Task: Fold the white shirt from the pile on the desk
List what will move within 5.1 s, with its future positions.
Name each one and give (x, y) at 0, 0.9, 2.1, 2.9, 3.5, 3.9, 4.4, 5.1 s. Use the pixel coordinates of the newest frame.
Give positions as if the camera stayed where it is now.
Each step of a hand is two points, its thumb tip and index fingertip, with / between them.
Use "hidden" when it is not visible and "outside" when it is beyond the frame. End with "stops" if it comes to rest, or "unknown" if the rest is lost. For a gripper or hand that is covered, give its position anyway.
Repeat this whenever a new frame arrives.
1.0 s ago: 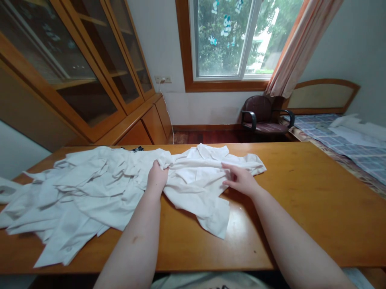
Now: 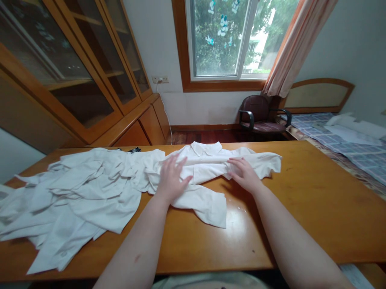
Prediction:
white button-up shirt: (206, 169) (201, 167) (207, 160) (210, 161) (210, 167) (212, 170) (212, 173) (209, 178)
left hand: (191, 176)/(187, 159) (151, 175)/(150, 174) (169, 166)/(174, 163) (172, 165)/(164, 163) (164, 162)/(160, 158) (160, 162)/(159, 162) (183, 178)/(177, 168) (183, 172)/(179, 172)
right hand: (229, 173)/(227, 161) (229, 171)/(230, 170) (252, 157)/(255, 158) (240, 162)/(247, 158) (250, 157)/(248, 155) (259, 155)/(257, 156) (233, 172)/(236, 156) (245, 167)/(247, 169)

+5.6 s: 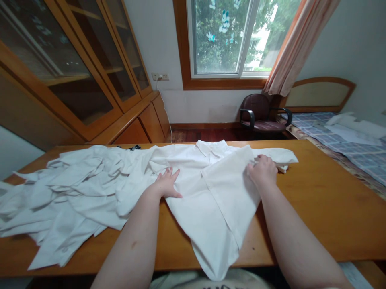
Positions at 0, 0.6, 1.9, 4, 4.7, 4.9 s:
white button-up shirt: (210, 189) (209, 192) (210, 175) (206, 169) stops
left hand: (180, 198)/(178, 170) (185, 174)/(181, 164) (194, 180)/(186, 168) (192, 172)/(182, 157) (168, 160)/(170, 158) (166, 161)/(167, 159)
right hand: (252, 163)/(259, 157) (236, 179)/(237, 178) (229, 172)/(233, 163) (233, 166)/(230, 166) (245, 159)/(242, 160) (238, 163)/(237, 163)

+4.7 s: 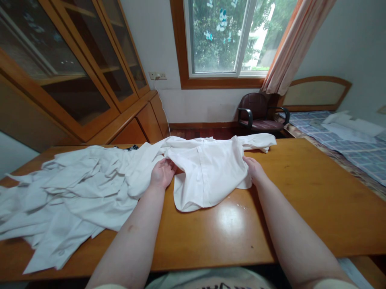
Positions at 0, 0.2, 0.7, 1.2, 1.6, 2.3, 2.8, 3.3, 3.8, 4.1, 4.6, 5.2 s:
white button-up shirt: (206, 170) (206, 170) (206, 172) (202, 172) (202, 174) (202, 170) (203, 177) (205, 178) (205, 184) (206, 190) (206, 193) (208, 197)
left hand: (166, 160)/(168, 157) (164, 161)/(165, 159) (181, 164)/(182, 160) (153, 158)/(151, 157) (174, 167)/(170, 155) (203, 197)/(214, 192) (206, 218)/(213, 213) (205, 206)/(211, 182) (198, 230)/(212, 192) (203, 195)/(205, 182) (196, 185)/(190, 169) (196, 191)/(188, 185)
right hand: (243, 158)/(240, 159) (236, 162)/(235, 162) (239, 165)/(244, 155) (247, 164)/(248, 154) (239, 165)/(237, 161) (245, 168)/(252, 168) (249, 168)/(254, 165) (233, 183)/(235, 181) (228, 176)/(233, 162) (230, 189)/(236, 175) (228, 175)/(235, 164) (227, 195)/(230, 170)

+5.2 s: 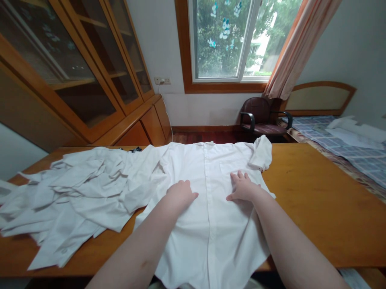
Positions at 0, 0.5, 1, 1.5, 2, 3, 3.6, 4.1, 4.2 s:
white button-up shirt: (209, 201) (208, 204) (209, 205) (210, 208) (211, 208) (212, 210) (210, 209) (210, 207) (211, 206)
left hand: (196, 194)/(188, 188) (208, 174)/(204, 163) unknown
right hand: (228, 200)/(231, 174) (227, 202)/(231, 177) (224, 181)/(231, 177) (217, 174)/(220, 164) (236, 178)/(242, 168) (285, 245)/(283, 239) (214, 173)/(217, 162) (246, 163)/(254, 160) (247, 163)/(256, 160)

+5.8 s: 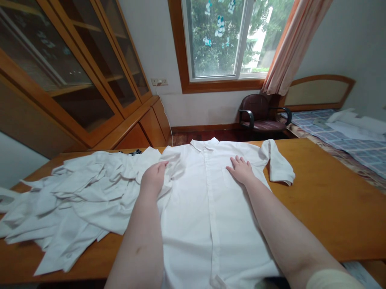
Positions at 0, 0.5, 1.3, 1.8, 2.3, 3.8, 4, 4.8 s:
left hand: (161, 165)/(165, 164) (172, 182)/(169, 183) (164, 177)/(167, 175) (151, 203)/(147, 200) (155, 181)/(158, 176) (183, 166)/(196, 166) (186, 167)/(197, 167) (169, 168)/(170, 166)

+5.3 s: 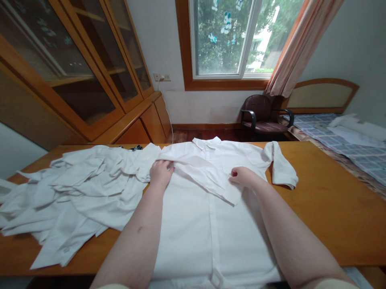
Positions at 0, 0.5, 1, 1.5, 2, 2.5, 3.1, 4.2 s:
left hand: (172, 167)/(171, 164) (177, 171)/(177, 174) (155, 172)/(156, 167) (154, 172)/(155, 170) (157, 172)/(160, 168) (154, 172)/(158, 162) (157, 170)/(156, 174) (153, 166)/(153, 169)
right hand: (232, 180)/(233, 180) (244, 169)/(246, 171) (230, 174)/(235, 172) (235, 169)/(241, 172) (235, 173)/(241, 178) (236, 174)/(241, 176) (236, 175)/(242, 178) (236, 172)/(244, 172)

